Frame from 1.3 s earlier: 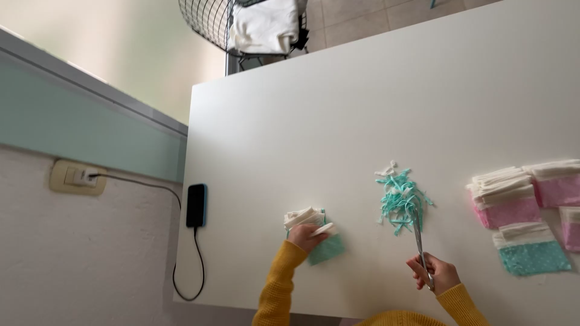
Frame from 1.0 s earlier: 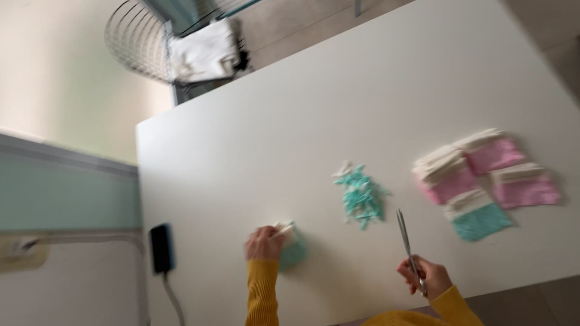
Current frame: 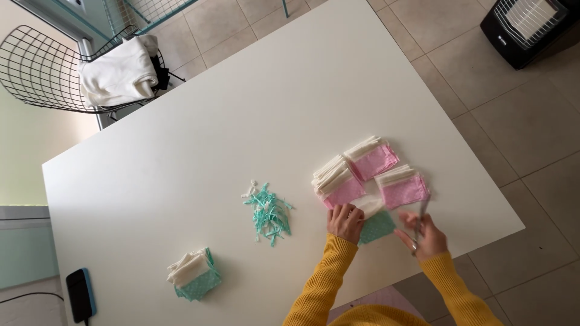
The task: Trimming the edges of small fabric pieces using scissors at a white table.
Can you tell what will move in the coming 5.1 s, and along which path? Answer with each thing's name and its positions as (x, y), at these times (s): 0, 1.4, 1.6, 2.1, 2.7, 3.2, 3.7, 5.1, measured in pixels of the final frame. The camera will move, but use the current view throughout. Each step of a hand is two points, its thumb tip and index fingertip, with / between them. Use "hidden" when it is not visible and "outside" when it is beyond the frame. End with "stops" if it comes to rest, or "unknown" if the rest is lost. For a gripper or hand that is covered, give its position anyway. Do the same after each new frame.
metal scissors: (420, 224) (294, 243) (313, 250) (314, 229) (300, 264) (309, 241) (325, 234) (311, 230)
teal and white fabric piece: (372, 220) (294, 256) (272, 246) (253, 254) (251, 262) (245, 263) (249, 264) (249, 266)
left hand: (362, 219)/(359, 216) (317, 281)/(307, 241) (272, 251)/(276, 230) (250, 251)/(258, 243) (247, 260)/(253, 247) (262, 271)/(249, 258) (265, 272)/(247, 261) (257, 275)/(249, 247)
right hand: (398, 232)/(409, 224) (300, 258)/(300, 248) (304, 240)/(303, 237) (303, 256)/(311, 249) (281, 263)/(287, 258) (284, 259)/(292, 251) (301, 254)/(310, 244) (287, 259)/(295, 245)

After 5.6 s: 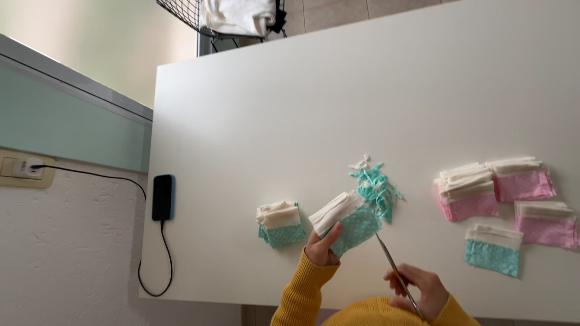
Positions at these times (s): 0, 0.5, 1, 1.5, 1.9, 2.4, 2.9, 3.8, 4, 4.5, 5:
metal scissors: (397, 272) (395, 262) (396, 259) (400, 260) (399, 261) (396, 251) (394, 253) (396, 229) (394, 206) (344, 264) (401, 255)
teal and white fabric piece: (345, 223) (340, 225) (346, 225) (351, 227) (350, 225) (358, 232) (357, 232) (355, 226) (351, 224) (357, 222) (349, 222)
left hand: (335, 226)/(340, 214) (334, 231)/(334, 212) (340, 231)/(342, 214) (345, 231)/(347, 218) (343, 230)/(345, 214) (353, 237)/(358, 220) (352, 236)/(356, 221) (349, 232)/(351, 216) (350, 231)/(351, 213) (310, 219)/(344, 230) (331, 217)/(342, 216)
right hand: (391, 301)/(387, 277) (387, 291)/(392, 272) (391, 286)/(396, 270) (393, 289)/(404, 280) (396, 294)/(401, 281) (386, 279)/(395, 265) (383, 279)/(393, 272) (381, 246)/(382, 238) (376, 227)/(377, 218) (357, 241)/(353, 235) (391, 286)/(394, 271)

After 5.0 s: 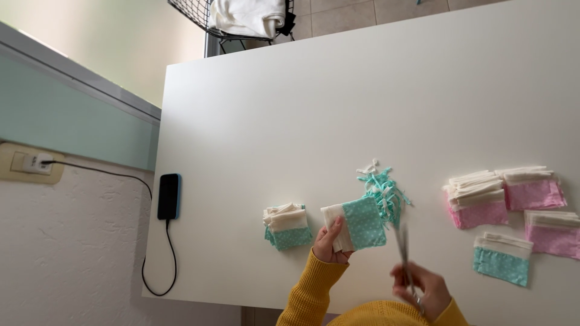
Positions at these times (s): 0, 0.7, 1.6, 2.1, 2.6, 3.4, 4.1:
metal scissors: (405, 259) (391, 264) (396, 265) (395, 255) (396, 255) (392, 242) (432, 266)
teal and white fabric piece: (354, 225) (350, 225) (353, 226) (358, 229) (361, 232) (360, 233) (289, 214)
left hand: (336, 219)/(347, 218) (331, 220)/(343, 215) (333, 220)/(347, 217) (338, 223)/(351, 220) (341, 225)/(354, 220) (344, 227)/(354, 226) (311, 205)/(309, 197)
right hand: (394, 290)/(397, 274) (381, 292)/(386, 280) (384, 288)/(398, 284) (384, 280)/(393, 272) (385, 284)/(393, 277) (380, 264)/(389, 265) (414, 277)/(421, 281)

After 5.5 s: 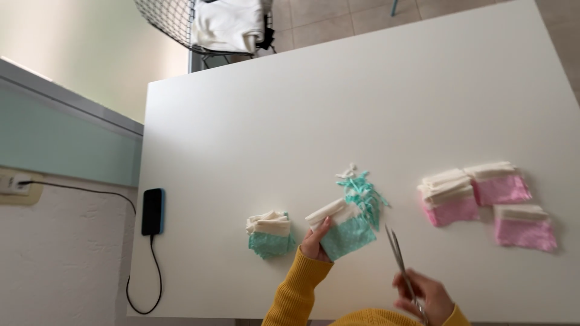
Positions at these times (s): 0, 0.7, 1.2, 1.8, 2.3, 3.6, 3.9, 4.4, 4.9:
metal scissors: (402, 269) (379, 266) (379, 266) (380, 266) (380, 264) (378, 239) (375, 207) (349, 212) (378, 270)
teal and white fabric piece: (342, 229) (329, 235) (329, 235) (333, 236) (335, 237) (336, 234) (335, 233) (337, 248) (328, 223)
left hand: (327, 220)/(335, 210) (318, 227)/(329, 220) (317, 226)/(328, 219) (322, 226)/(333, 218) (323, 228)/(335, 220) (326, 227)/(335, 218) (323, 231)/(332, 220) (328, 244)/(340, 242) (315, 220)/(322, 218)
right hand: (395, 300)/(398, 282) (371, 296)/(378, 281) (370, 293)/(381, 282) (374, 295)/(384, 288) (375, 295)/(383, 285) (370, 257)/(368, 253) (359, 228)/(361, 221) (349, 236)/(344, 224) (371, 298)/(371, 282)

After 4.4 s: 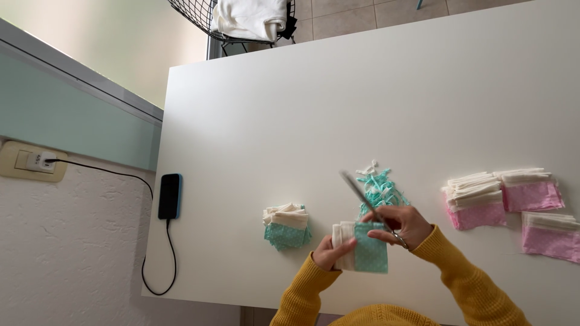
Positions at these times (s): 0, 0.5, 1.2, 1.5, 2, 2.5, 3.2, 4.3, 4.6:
metal scissors: (373, 210) (399, 271) (396, 264) (397, 263) (397, 254) (399, 257) (395, 247) (420, 265) (466, 271)
teal and white fabric piece: (361, 246) (352, 220) (351, 224) (355, 225) (366, 230) (367, 232) (370, 236) (281, 206) (286, 214)
left hand: (350, 241)/(361, 240) (337, 215)/(344, 214) (339, 221)/(346, 217) (341, 222)/(349, 218) (352, 224)/(360, 225) (354, 226)/(362, 227) (359, 230)/(366, 227) (283, 206)/(274, 196) (446, 213)/(450, 209)
right hand: (373, 235)/(367, 222) (390, 299)/(391, 283) (385, 287)/(389, 275) (387, 287)/(395, 280) (387, 282)/(391, 271) (388, 280)/(396, 276) (382, 270)/(392, 268) (405, 274)/(408, 278) (447, 278)/(448, 282)

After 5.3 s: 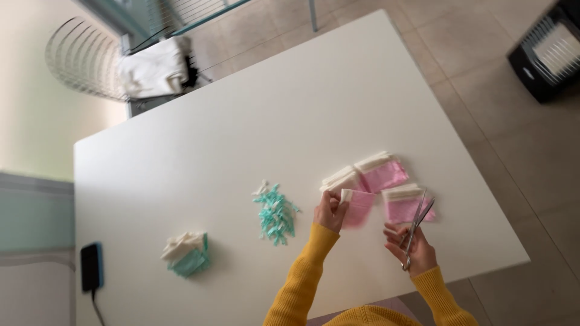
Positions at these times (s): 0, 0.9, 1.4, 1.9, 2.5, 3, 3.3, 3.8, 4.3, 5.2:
metal scissors: (415, 226) (266, 290) (308, 220) (301, 275) (299, 272) (300, 269) (302, 269) (299, 262) (299, 262) (297, 257)
pink and white fabric piece: (356, 207) (239, 264) (250, 256) (246, 247) (246, 252) (251, 253) (251, 252) (255, 255) stops
left hand: (346, 205)/(339, 200) (226, 255)/(255, 240) (239, 252)/(253, 238) (240, 243)/(250, 235) (241, 246)/(250, 238) (244, 247)/(255, 238) (244, 246)/(255, 236) (249, 249)/(260, 242) stops
right hand: (410, 228)/(403, 235) (265, 272)/(264, 274) (286, 247)/(296, 235) (294, 305)/(300, 289) (293, 298)/(300, 286) (294, 297)/(304, 287) (295, 294)/(305, 289) (292, 290)/(301, 280) (290, 284)/(302, 278) (289, 283)/(296, 274)

